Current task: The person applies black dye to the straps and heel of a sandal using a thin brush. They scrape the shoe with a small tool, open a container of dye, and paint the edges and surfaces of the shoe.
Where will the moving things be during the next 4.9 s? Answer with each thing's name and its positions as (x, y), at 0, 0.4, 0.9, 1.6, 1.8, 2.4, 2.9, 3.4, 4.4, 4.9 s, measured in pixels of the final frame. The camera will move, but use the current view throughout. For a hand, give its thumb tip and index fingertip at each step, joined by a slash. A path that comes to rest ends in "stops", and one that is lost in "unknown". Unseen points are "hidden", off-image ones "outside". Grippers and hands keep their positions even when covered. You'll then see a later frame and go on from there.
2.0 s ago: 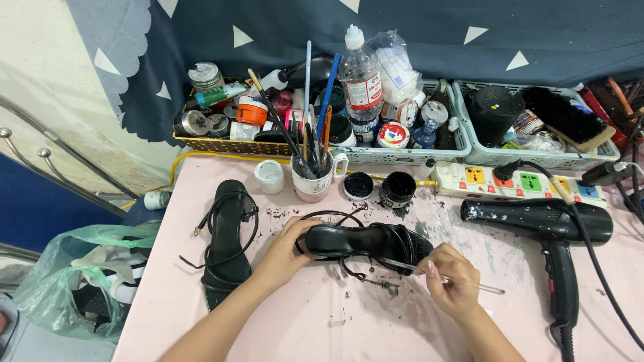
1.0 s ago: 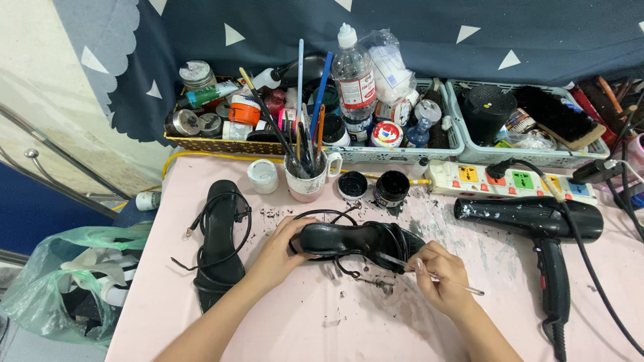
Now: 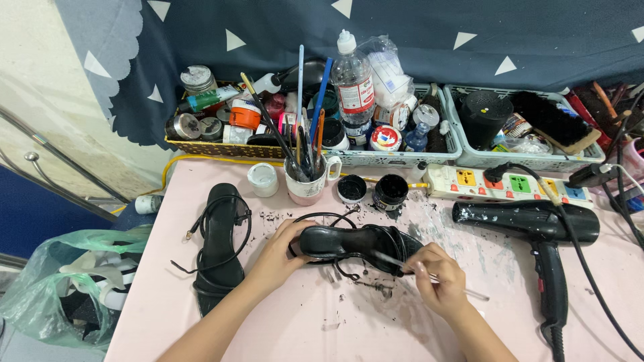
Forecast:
thin paintbrush: (425, 274) (414, 267) (406, 261) (413, 273) (408, 276) (403, 283) (406, 282) (400, 277) (412, 266) (418, 262)
right hand: (415, 259)/(426, 269) (406, 259)/(419, 266) (398, 255)/(409, 258) (400, 259)/(412, 267) (393, 263)/(408, 272) (388, 270)/(403, 275) (390, 268)/(404, 274) (386, 261)/(401, 269) (399, 252)/(404, 260) (406, 252)/(416, 260)

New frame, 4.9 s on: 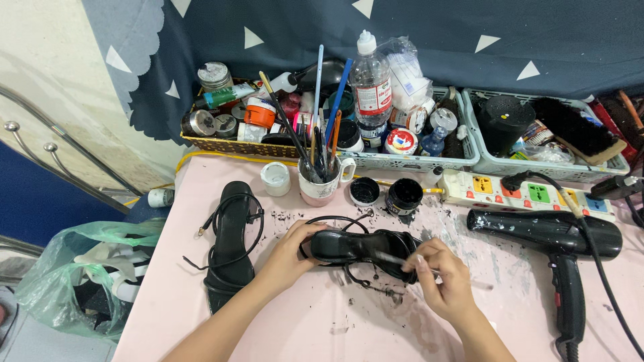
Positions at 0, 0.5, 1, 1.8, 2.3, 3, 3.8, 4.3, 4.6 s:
thin paintbrush: (429, 268) (431, 267) (434, 265) (435, 267) (420, 269) (403, 270) (391, 288) (396, 277) (394, 270)
right hand: (417, 258)/(427, 266) (422, 257)/(429, 266) (424, 255)/(433, 267) (426, 253)/(435, 264) (413, 263)/(422, 265) (388, 259)/(402, 265) (374, 279)/(386, 277) (378, 267)/(394, 269) (382, 264)/(394, 264)

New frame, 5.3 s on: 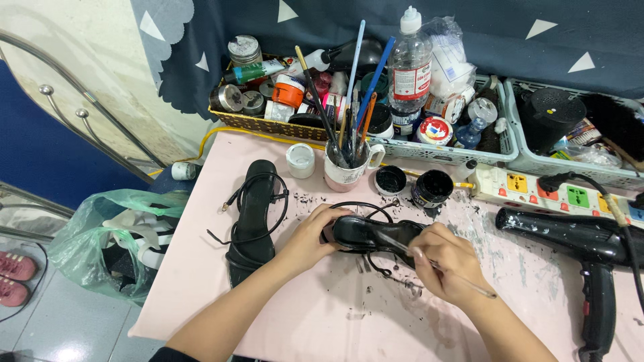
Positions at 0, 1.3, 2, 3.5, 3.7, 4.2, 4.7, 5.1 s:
thin paintbrush: (431, 261) (406, 270) (409, 270) (406, 263) (405, 260) (433, 237) (418, 233) (433, 236)
right hand: (411, 246)/(426, 252) (393, 267)/(404, 263) (395, 262)/(406, 262) (392, 257)/(408, 262) (394, 256)/(407, 259) (417, 225)/(421, 236) (409, 226)/(415, 236) (420, 223)/(425, 237)

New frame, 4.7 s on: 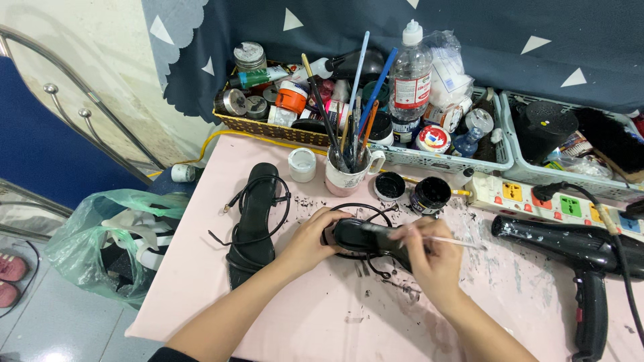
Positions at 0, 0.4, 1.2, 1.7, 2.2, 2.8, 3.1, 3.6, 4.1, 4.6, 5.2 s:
thin paintbrush: (420, 236) (435, 240) (428, 262) (450, 272) (468, 262) (456, 274) (463, 270) (465, 268) (461, 277) (461, 282) (467, 274)
right hand: (411, 229)/(416, 239) (422, 227)/(426, 240) (435, 257)/(440, 267) (444, 255)/(454, 272) (460, 248)/(468, 259) (445, 258)/(456, 269) (452, 254)/(457, 268) (453, 255)/(460, 266) (445, 265)/(462, 277) (443, 270)/(461, 280) (450, 260)/(465, 269)

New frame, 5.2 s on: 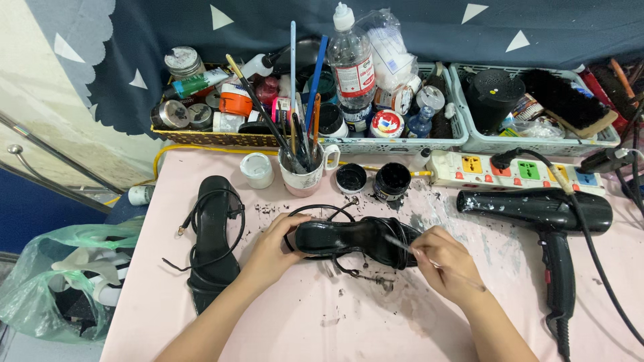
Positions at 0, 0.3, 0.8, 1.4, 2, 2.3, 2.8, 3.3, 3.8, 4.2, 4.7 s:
thin paintbrush: (431, 260) (427, 275) (424, 264) (432, 252) (429, 264) (422, 271) (428, 261) (427, 256) (423, 256) (423, 273) (420, 275)
right hand: (414, 249)/(428, 256) (408, 268)/(425, 270) (411, 261)/(429, 266) (417, 245)/(427, 251) (410, 253)/(431, 264) (410, 262)/(431, 269) (411, 250)/(423, 259) (411, 245)/(422, 255) (412, 245)/(420, 252) (405, 261)/(422, 269) (405, 268)/(426, 273)

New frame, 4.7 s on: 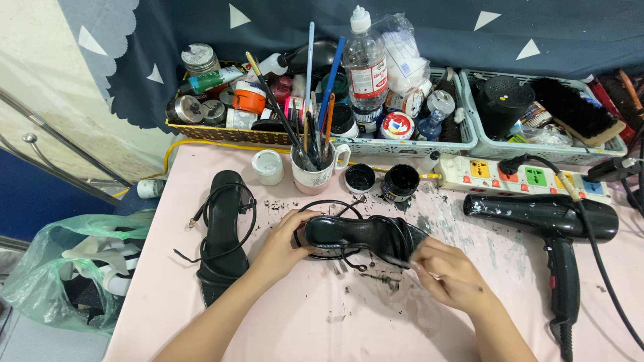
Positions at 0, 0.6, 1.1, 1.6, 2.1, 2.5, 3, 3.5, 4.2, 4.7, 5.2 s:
thin paintbrush: (428, 274) (443, 265) (446, 259) (481, 278) (474, 275) (475, 283) (482, 277) (510, 267) (462, 216) (434, 266) (432, 270)
right hand: (413, 266)/(434, 271) (423, 253)/(437, 264) (429, 250)/(434, 259) (481, 270)/(492, 281) (459, 264)/(464, 265) (458, 273)/(466, 272) (471, 264)/(478, 268) (512, 255)/(510, 259) (494, 212)/(479, 217) (422, 254)/(418, 257) (420, 259)/(417, 265)

